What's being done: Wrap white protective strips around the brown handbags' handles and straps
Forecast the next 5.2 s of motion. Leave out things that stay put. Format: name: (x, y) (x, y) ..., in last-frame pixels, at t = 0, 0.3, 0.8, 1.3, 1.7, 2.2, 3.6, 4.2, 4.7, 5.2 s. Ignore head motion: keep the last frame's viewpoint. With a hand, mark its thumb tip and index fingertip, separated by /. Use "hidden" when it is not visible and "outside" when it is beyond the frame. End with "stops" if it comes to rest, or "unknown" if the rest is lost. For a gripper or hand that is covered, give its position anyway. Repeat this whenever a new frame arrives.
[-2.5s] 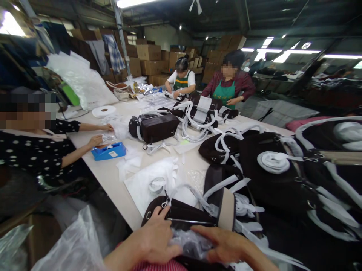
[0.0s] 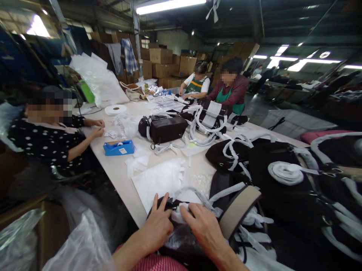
dark brown handbag with white-wrapped handles: (184, 234) (184, 233) (184, 233) (187, 234) (187, 236) (190, 233) (192, 237) (193, 236) (196, 237) (202, 241)
left hand: (171, 237)/(170, 239) (168, 230)/(171, 234) (165, 225)/(167, 229) (181, 232)/(184, 236) (193, 229)/(193, 231) (197, 238)/(189, 237) unknown
right hand: (189, 218)/(183, 213) (184, 219)/(182, 219) (198, 234)/(189, 215) (213, 249)/(204, 248) (215, 247)/(206, 239) (225, 251)/(217, 244) (229, 228)/(221, 225) (240, 238)/(233, 229) (252, 245)/(246, 241) outside/(216, 268)

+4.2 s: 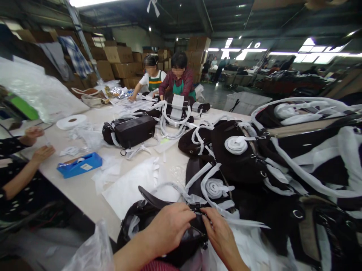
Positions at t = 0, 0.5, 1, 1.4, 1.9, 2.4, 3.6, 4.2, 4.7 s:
dark brown handbag with white-wrapped handles: (162, 233) (167, 232) (165, 236) (161, 234) (165, 236) (143, 237) (144, 239) (153, 232) (161, 234)
left hand: (185, 227)/(192, 230) (188, 223)/(191, 230) (195, 256)/(190, 246) (197, 234)/(195, 246) (137, 207)/(144, 203) (125, 233)/(138, 231) (138, 228)/(142, 207) (111, 208)/(117, 207) (121, 206)/(122, 192)
right hand: (206, 216)/(200, 211) (214, 218)/(212, 216) (186, 256)/(178, 257) (198, 236)/(192, 212) (197, 234)/(195, 210) (142, 211)/(143, 220) (140, 222)/(138, 232) (163, 231)/(167, 216) (165, 221)/(168, 213)

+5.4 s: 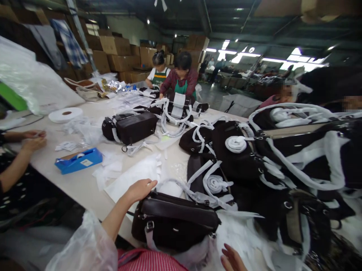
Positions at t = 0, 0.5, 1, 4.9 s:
dark brown handbag with white-wrapped handles: (175, 223) (170, 223) (156, 228) hidden
left hand: (157, 182)/(154, 191) (165, 177)/(167, 161) (140, 214)/(144, 217) (196, 158)/(201, 157)

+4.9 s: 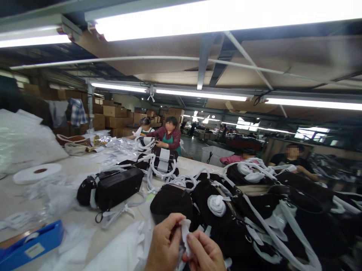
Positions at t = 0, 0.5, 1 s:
left hand: (182, 226)/(187, 224) (179, 227)/(181, 232) (176, 232)/(180, 236)

